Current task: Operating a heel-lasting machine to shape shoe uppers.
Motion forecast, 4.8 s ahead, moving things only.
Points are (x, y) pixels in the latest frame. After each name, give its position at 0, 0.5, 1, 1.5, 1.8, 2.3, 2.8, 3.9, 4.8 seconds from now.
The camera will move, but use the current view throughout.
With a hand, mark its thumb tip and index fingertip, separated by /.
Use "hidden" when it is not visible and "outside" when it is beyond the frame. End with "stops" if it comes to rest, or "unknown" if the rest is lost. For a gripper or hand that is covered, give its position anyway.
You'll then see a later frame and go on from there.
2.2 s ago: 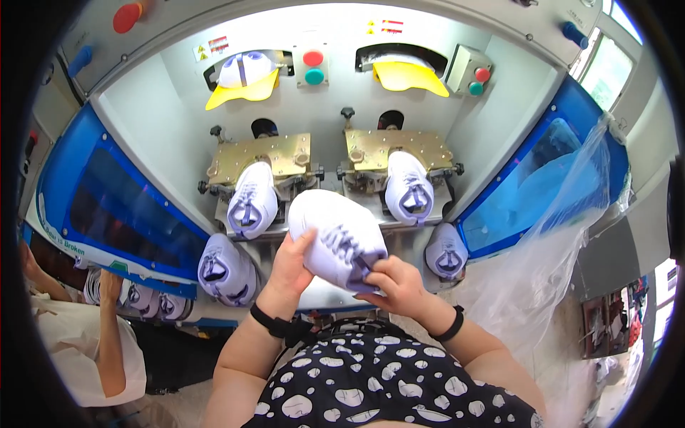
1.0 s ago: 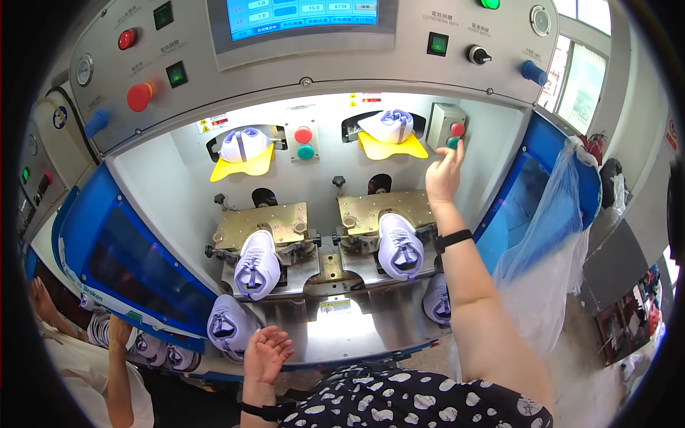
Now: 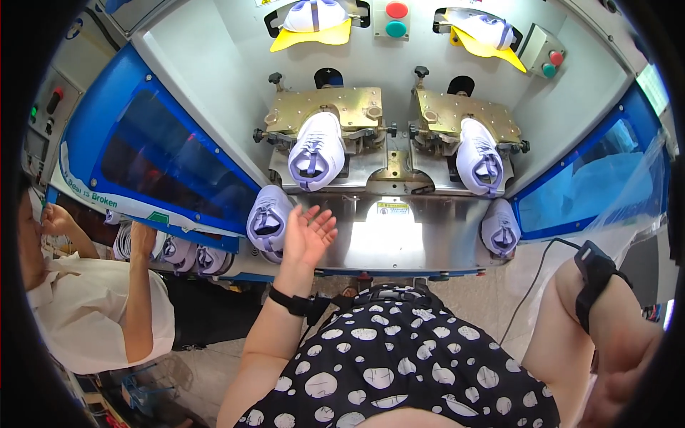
lavender laced shoe upper: (317, 151) (317, 151) (318, 152) (320, 153) (321, 154) (458, 255) (507, 227) stops
left hand: (301, 206)/(317, 210) (285, 184)/(308, 185) (302, 169)/(314, 173) (303, 171)/(320, 179) (305, 182)/(326, 179) (403, 265)/(413, 245) (408, 239)/(413, 238) (451, 165)/(452, 177) (455, 159)/(457, 173)

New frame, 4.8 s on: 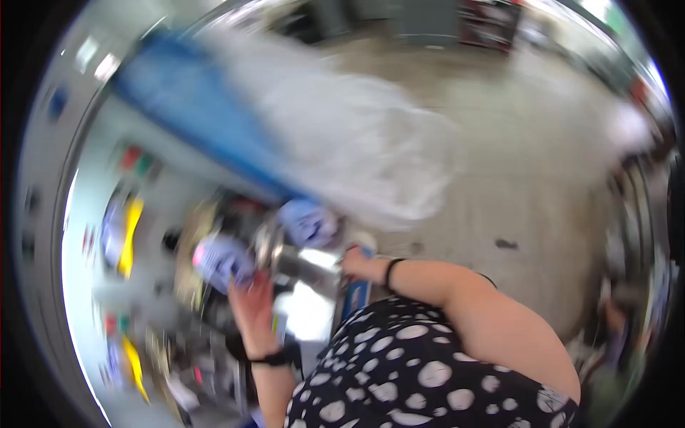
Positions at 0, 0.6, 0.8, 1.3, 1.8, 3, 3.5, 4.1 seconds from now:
lavender laced shoe upper: (116, 362) (116, 362) (116, 362) (116, 362) (116, 362) (126, 370) (231, 389) (218, 388)
lavender laced shoe upper: (224, 262) (225, 263) (227, 263) (225, 263) (232, 293) hidden (304, 214) (304, 214)
left hand: (222, 290)/(239, 281) (233, 278)/(256, 271) (233, 279)/(255, 272) (252, 315)/(266, 306) (272, 372)/(277, 365) (279, 394)/(285, 387) (259, 406)/(261, 396) (239, 399)/(237, 389)
right hand: (337, 274)/(343, 269) (341, 260)/(347, 257) (343, 274)/(350, 270) (248, 285)/(243, 276) (293, 317)/(286, 308) (124, 379)/(114, 368) (257, 408)/(250, 404) (238, 409)/(220, 405)

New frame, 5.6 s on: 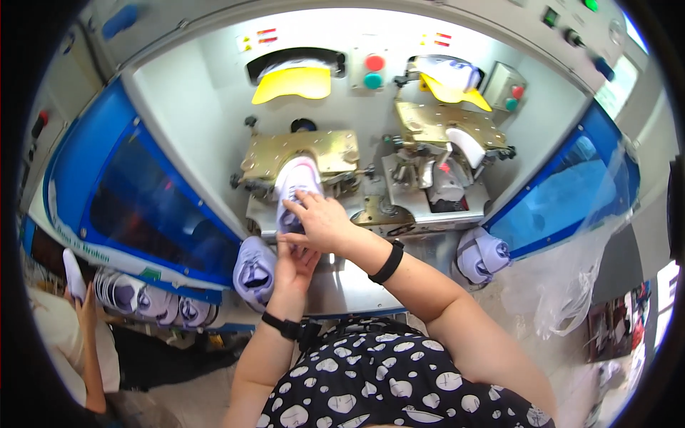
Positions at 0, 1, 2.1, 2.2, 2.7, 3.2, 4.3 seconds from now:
lavender laced shoe upper: (447, 74) (447, 70) (448, 190) (446, 188) (448, 188) (448, 185) (452, 194)
left hand: (277, 233)/(297, 233) (327, 248)/(340, 254) (438, 211)/(446, 217) (440, 213)/(447, 217) (441, 210)/(447, 219) (441, 212)/(445, 224) (235, 263)/(239, 259)
right hand: (287, 234)/(293, 199) (465, 71)/(467, 66) (457, 210)/(463, 194) (445, 208)/(449, 191) (447, 205)/(449, 191) (444, 199)/(443, 186) (414, 263)/(407, 253)

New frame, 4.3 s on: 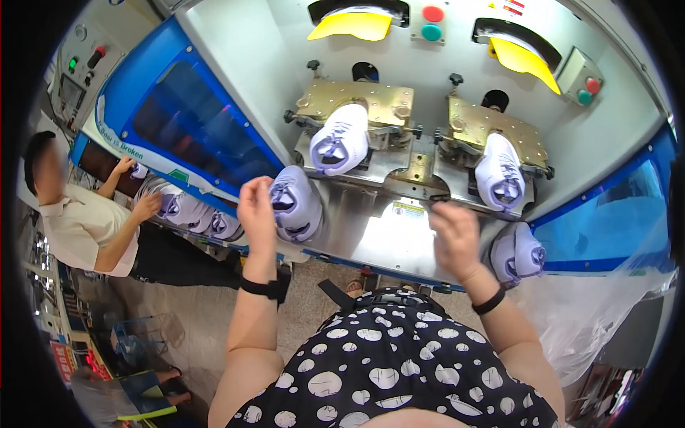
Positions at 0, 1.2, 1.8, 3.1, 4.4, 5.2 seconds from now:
stack of lavender shoe uppers: (295, 204) (354, 228) (367, 234) (306, 237) (375, 236) (377, 236)
left hand: (263, 183)/(268, 181) (344, 220)/(359, 226) (351, 219)/(369, 227) (292, 231)/(311, 225) (365, 220)/(381, 225) (363, 222)/(379, 227)
right hand: (439, 232)/(433, 218) (352, 266)/(360, 235) (448, 281)/(445, 283) (394, 251)/(397, 249) (473, 276)/(470, 283) (475, 278)/(471, 285)

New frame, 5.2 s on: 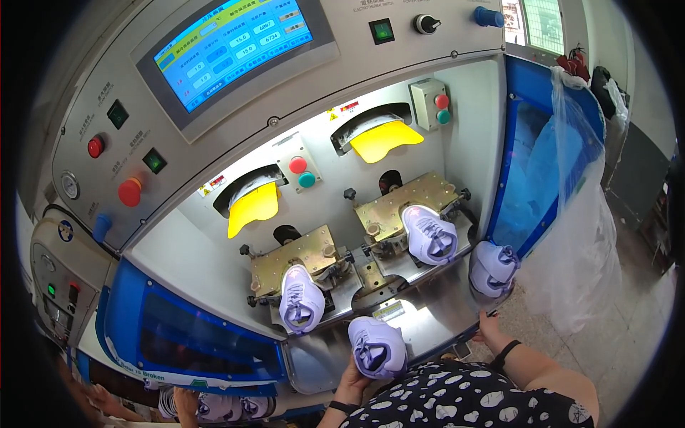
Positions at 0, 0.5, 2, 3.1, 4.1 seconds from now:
lavender laced shoe upper: (430, 235) (430, 235) (430, 235) (430, 235) (371, 327)
stack of lavender shoe uppers: (377, 347) (377, 347) (376, 349) (375, 349) (351, 351)
left hand: (360, 345)/(375, 339) (360, 344)/(375, 338) (357, 349)/(370, 344) (359, 346)/(372, 342) (337, 355)/(350, 347)
right hand: (482, 309)/(484, 315) (482, 310)/(484, 317) (481, 310)/(486, 315) (477, 314)/(479, 326) (404, 350)/(401, 337)

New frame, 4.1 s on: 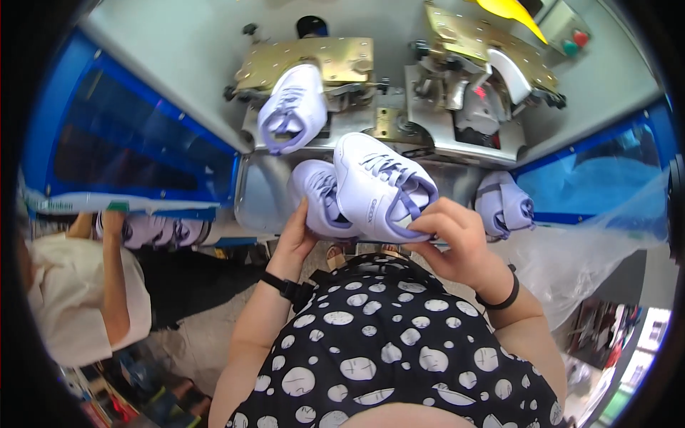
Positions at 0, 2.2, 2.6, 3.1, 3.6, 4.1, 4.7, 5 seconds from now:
lavender laced shoe upper: (292, 109) (329, 188) (517, 197) (495, 198) (474, 204) (462, 256) (409, 404) outside
stack of lavender shoe uppers: (492, 211) (492, 211) (491, 207) (489, 203) (468, 208) (455, 258) (400, 389) outside
right hand: (409, 245)/(419, 227) (342, 197)/(351, 182) (542, 196)/(535, 190) (503, 188)/(510, 203) (490, 199)/(481, 194) (479, 263)/(465, 246) (412, 404)/(411, 394) outside

